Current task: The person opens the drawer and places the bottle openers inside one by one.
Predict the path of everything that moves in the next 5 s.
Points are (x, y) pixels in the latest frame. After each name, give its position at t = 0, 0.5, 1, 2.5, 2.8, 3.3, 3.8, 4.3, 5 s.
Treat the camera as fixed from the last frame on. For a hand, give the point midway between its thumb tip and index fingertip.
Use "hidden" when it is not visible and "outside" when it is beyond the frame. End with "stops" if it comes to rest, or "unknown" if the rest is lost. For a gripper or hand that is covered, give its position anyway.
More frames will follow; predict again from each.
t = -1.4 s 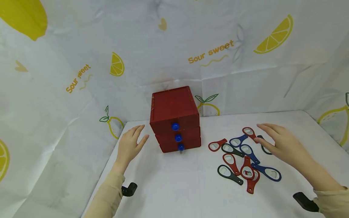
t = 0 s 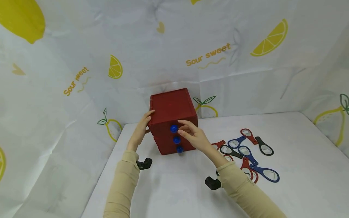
red drawer with blue knob: (173, 127) (173, 126) (175, 125) (177, 132) (177, 134) (179, 137) stops
right hand: (183, 127) (175, 129) (177, 128) (180, 140) (182, 144) (185, 152) (187, 155) (187, 156) (208, 153)

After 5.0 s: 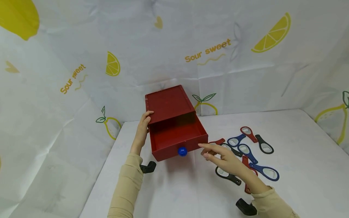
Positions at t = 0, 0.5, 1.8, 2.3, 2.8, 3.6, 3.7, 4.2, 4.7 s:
red bottle opener: (230, 163) (230, 163) (230, 160) (230, 161) (230, 155) (231, 133) (230, 130) (212, 119) (190, 116)
right hand: (207, 152) (226, 151) (236, 162) (238, 164) (237, 159) (240, 137) (238, 134) (222, 121) (199, 117)

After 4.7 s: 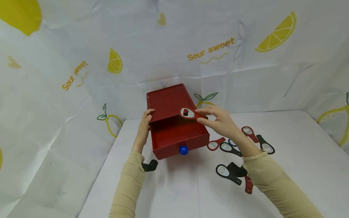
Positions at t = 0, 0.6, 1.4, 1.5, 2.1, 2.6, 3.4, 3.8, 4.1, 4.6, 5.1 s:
red bottle opener: (193, 114) (175, 121) (174, 135) (174, 136) (177, 137) stops
right hand: (201, 116) (183, 121) (180, 133) (181, 133) (185, 134) (182, 130) (205, 118) (229, 130) (233, 144) (233, 169) (237, 180)

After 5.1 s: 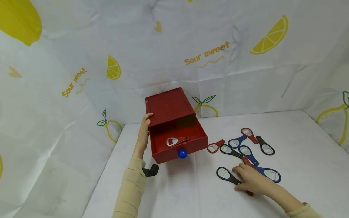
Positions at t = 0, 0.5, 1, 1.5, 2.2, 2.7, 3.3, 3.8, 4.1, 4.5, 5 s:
black bottle opener: (228, 176) (228, 173) (227, 170) (230, 155) (220, 131) (204, 121) (178, 127) (177, 137) stops
right hand: (237, 182) (239, 178) (237, 173) (242, 159) (233, 135) (216, 125) (190, 129) (186, 136) (186, 137) (184, 134) (183, 134)

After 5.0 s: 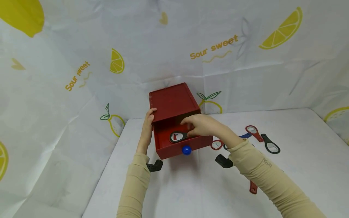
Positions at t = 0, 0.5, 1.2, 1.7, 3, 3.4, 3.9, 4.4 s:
right hand: (188, 131) (188, 128) (211, 118) (238, 120) (258, 153) (258, 153) (262, 152) (262, 147)

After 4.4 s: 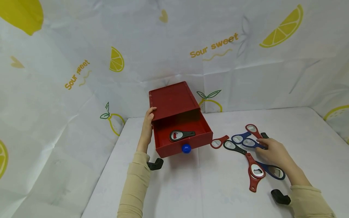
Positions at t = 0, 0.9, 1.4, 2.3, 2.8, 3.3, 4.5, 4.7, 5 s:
blue bottle opener: (254, 144) (248, 124) (234, 115) (189, 126) (183, 132) (185, 129) (184, 133) stops
right hand: (262, 146) (258, 127) (244, 117) (197, 124) (189, 129) (191, 131) (190, 130) (190, 128) (192, 124)

